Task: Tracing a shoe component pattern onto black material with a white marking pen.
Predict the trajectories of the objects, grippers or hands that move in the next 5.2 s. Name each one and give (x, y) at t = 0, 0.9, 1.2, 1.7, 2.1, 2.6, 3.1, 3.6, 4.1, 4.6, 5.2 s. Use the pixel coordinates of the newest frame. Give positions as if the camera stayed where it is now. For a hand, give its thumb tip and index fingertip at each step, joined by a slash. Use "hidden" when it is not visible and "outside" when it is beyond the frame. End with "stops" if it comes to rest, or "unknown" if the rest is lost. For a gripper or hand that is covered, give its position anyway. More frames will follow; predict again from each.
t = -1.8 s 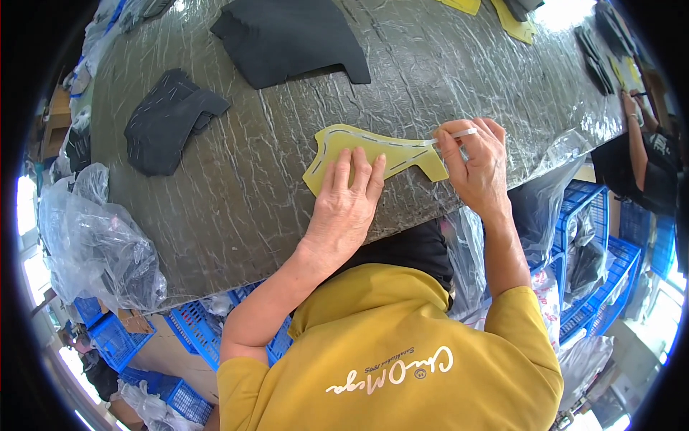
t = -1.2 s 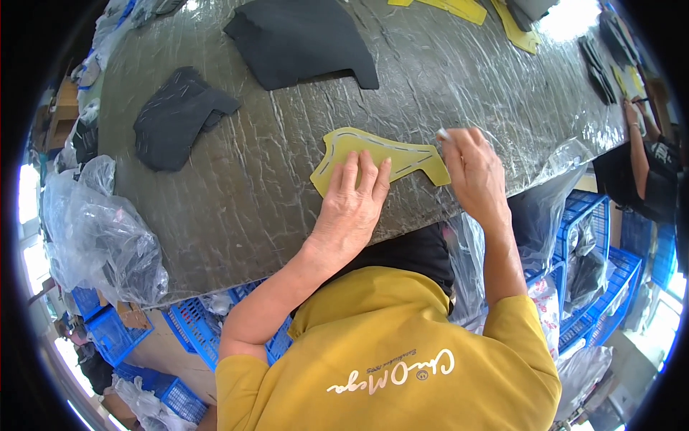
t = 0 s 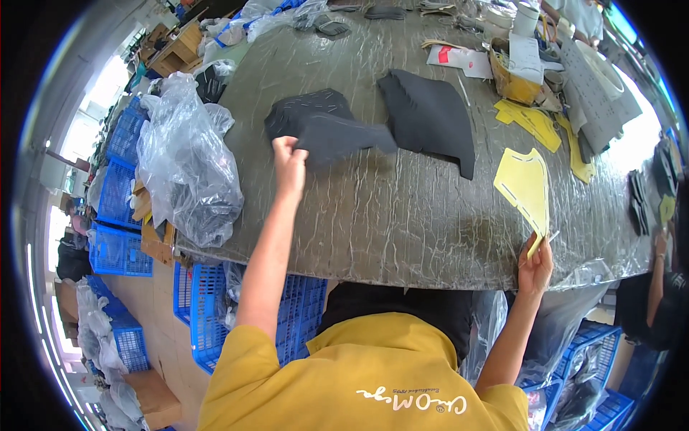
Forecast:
yellow pattern template: (524, 189) (509, 206) (507, 202) (518, 193) (495, 205) (439, 246) (442, 245) (443, 236) (450, 232) stops
white marking pen: (552, 237) (550, 243) (549, 240) (551, 239) (548, 240) (491, 255) (486, 272) (491, 259) (495, 260) (499, 256) (502, 255)
black shoe material piece: (433, 121) (436, 133) (450, 136) (448, 162) (450, 226) (450, 226) hidden hidden hidden hidden hidden
left hand: (310, 151)/(302, 139) (413, 89)/(408, 77) (435, 136)/(435, 102) (433, 190)/(447, 162) (399, 236)/(400, 204) (406, 266)/(424, 241) (405, 265)/(426, 240) (407, 261)/(427, 239) (411, 259)/(432, 241) (411, 257)/(436, 241) (414, 257)/(438, 243)
right hand: (546, 242)/(544, 230) (538, 248)/(539, 242) (537, 243)/(538, 236) (543, 240)/(540, 232) (535, 242)/(533, 234) (482, 262)/(485, 256) (473, 286)/(488, 264) (481, 268)/(489, 252) (487, 263)/(493, 249) (490, 258)/(495, 247) (493, 260)/(496, 247)

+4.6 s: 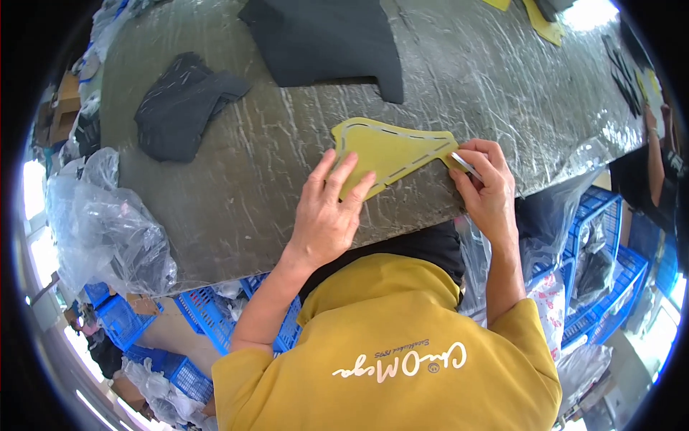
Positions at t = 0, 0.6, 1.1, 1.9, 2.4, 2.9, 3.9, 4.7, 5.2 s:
white marking pen: (464, 164) (468, 161) (464, 163) (465, 157) (459, 172) (399, 190) (460, 156) (484, 137) (485, 129)
left hand: (350, 204)/(371, 175) (355, 203)/(375, 176) (346, 190)/(375, 166) (353, 180)/(392, 155) (353, 180)/(395, 155) (357, 181)/(398, 156) (353, 177)/(395, 155) (363, 180)/(393, 152) (373, 194)/(389, 163)
right hand: (454, 169)/(455, 154) (458, 170)/(457, 153) (455, 171)/(455, 150) (453, 169)/(456, 149) (428, 174)/(428, 170) (387, 193)/(385, 186) (444, 152)/(447, 150) (474, 131)/(474, 132) (474, 124)/(474, 124)

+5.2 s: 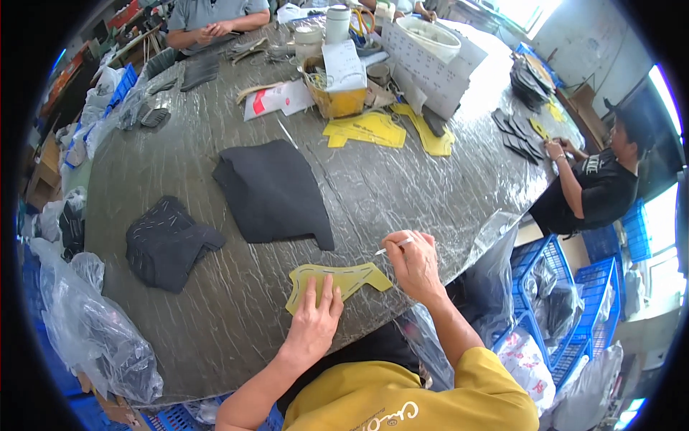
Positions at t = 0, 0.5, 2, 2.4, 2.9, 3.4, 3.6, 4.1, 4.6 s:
white marking pen: (395, 246) (322, 259) (324, 249) (342, 254) (365, 257) (383, 255) (391, 253) (407, 240) (389, 252)
left hand: (326, 312)/(334, 287) (343, 305)/(343, 283) (340, 311)/(342, 288) (333, 312)/(339, 284) (330, 312)/(337, 283) (325, 312)/(335, 282) (323, 311)/(335, 282) (328, 310)/(334, 284) (323, 307)/(320, 278)
right hand: (387, 245)/(386, 244) (316, 267)/(315, 264) (314, 253)/(315, 254) (332, 254)/(334, 254) (354, 256)/(355, 256) (375, 251)/(374, 254) (378, 253)/(379, 254) (394, 245)/(391, 243) (385, 257)/(383, 251)

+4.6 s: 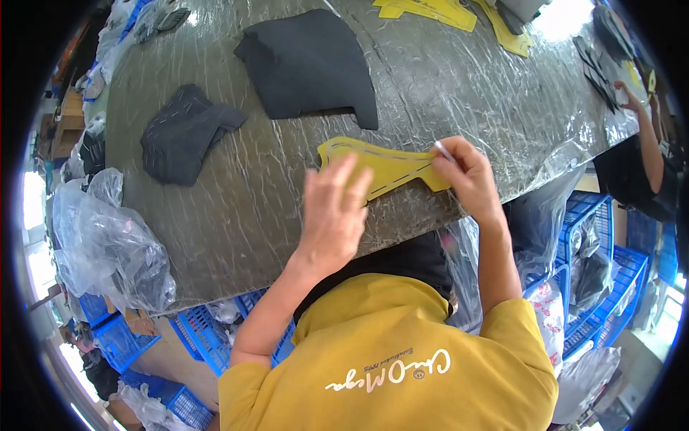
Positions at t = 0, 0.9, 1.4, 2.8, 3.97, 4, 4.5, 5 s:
yellow pattern template: (377, 168) (473, 87) (461, 88) (371, 187) (369, 161) (370, 161) (370, 160) (362, 157)
white marking pen: (444, 150) (513, 133) (511, 131) (438, 185) (434, 165) (434, 165) (427, 166) (430, 128)
black shoe material piece: hidden (271, 155) (189, 142) stops
left hand: (353, 206)/(353, 169) (228, 192)/(210, 177) (280, 128)/(281, 96) (343, 228)/(351, 201) (345, 207)/(367, 180) (345, 206)/(368, 180) (356, 202)/(377, 167) (365, 202)/(378, 166)
right hand: (439, 155)/(436, 147) (509, 139)/(500, 129) (503, 137)/(496, 122) (427, 203)/(432, 178) (427, 175)/(425, 157) (428, 174)/(425, 156) (431, 172)/(420, 154) (407, 132)/(407, 131)

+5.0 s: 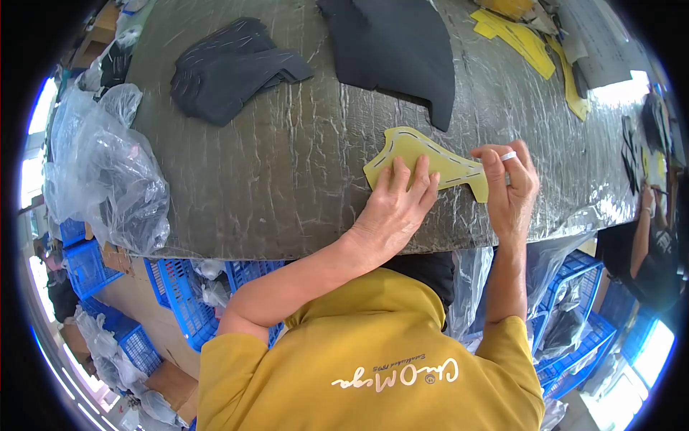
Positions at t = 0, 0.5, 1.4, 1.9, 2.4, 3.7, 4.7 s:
white marking pen: (500, 158) (411, 158) (434, 129) (451, 135) (476, 155) (480, 193) (468, 185)
left hand: (407, 202)/(432, 172) (416, 203)/(425, 177) (415, 205)/(425, 179) (410, 203)/(429, 176) (401, 199)/(429, 172) (393, 185)/(432, 171) (388, 179)/(431, 169)
right hand: (479, 154)/(477, 153) (404, 158)/(408, 154) (419, 128)/(422, 133) (438, 129)/(438, 130) (465, 149)/(466, 151) (471, 189)/(468, 186) (458, 182)/(457, 182)

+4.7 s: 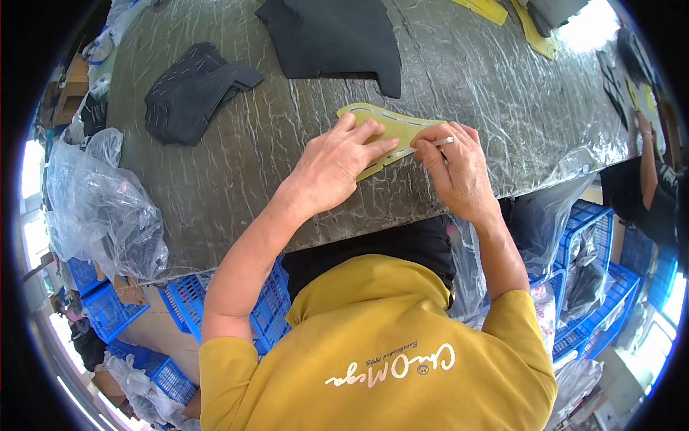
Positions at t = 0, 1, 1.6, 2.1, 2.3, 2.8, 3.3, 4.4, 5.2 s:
yellow pattern template: (388, 133) (388, 133) (388, 133) (392, 132) (399, 132) (509, 47) (493, 54) (476, 61) (476, 64)
white marking pen: (431, 144) (464, 130) (491, 113) (451, 119) (472, 115) (529, 106) stops
black shoe material piece: hidden hidden hidden hidden hidden (385, 133) (196, 104) stops
black shoe material piece: (337, 39) (337, 39) (337, 39) (337, 39) (337, 39) (337, 39) (337, 39) (337, 39) (356, 77)
left hand: (353, 159)/(394, 139) (352, 158)/(393, 139) (356, 159)/(391, 139) (357, 162)/(392, 140) (348, 157)/(377, 128) (358, 176)/(348, 126) (251, 153)/(217, 113) (273, 112)/(269, 77) (343, 108)/(340, 70)
right hand: (419, 143)/(419, 144) (458, 124)/(456, 128) (476, 109)/(470, 110) (449, 129)/(447, 117) (456, 124)/(452, 115) (525, 109)/(518, 97) (524, 109)/(517, 95) stops

